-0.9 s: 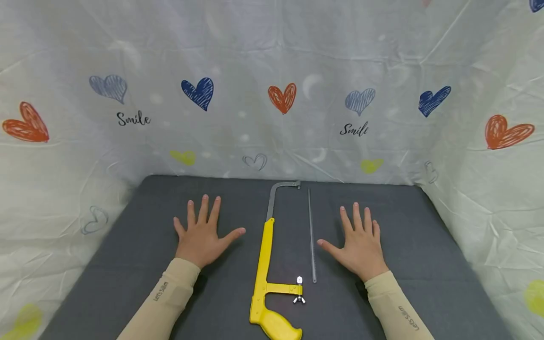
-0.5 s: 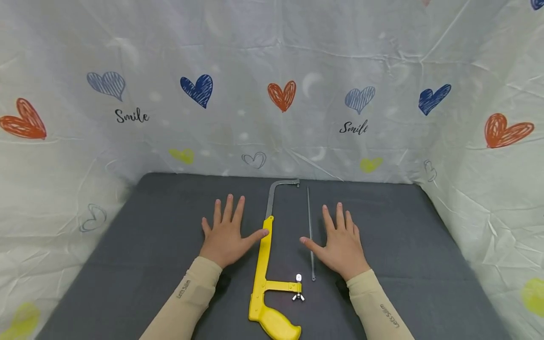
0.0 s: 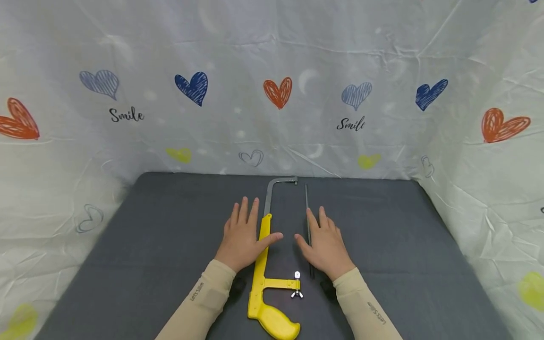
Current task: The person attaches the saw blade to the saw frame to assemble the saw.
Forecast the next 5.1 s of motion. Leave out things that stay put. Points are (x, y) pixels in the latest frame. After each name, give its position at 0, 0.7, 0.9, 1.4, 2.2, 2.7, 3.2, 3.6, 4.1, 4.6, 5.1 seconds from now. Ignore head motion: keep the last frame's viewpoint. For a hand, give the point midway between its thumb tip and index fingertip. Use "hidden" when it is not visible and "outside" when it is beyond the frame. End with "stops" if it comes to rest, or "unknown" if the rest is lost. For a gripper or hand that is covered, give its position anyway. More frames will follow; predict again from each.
left hand: (252, 214) (259, 219) (254, 222) (251, 228) stops
right hand: (286, 220) (286, 222) (290, 223) (295, 239) (296, 241) (295, 241) (293, 235) (293, 235) (289, 233) stops

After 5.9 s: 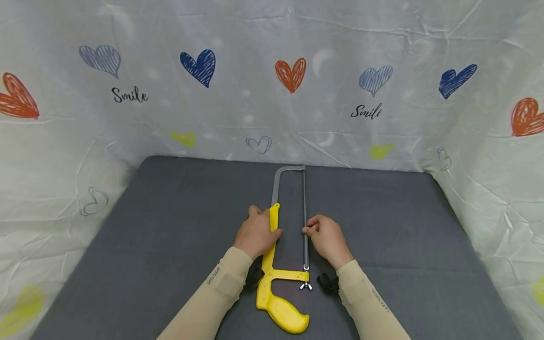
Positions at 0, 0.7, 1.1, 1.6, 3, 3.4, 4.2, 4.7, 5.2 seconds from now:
right hand: (289, 226) (289, 226) (291, 233) (292, 272) (285, 284) (287, 284) (291, 282) stops

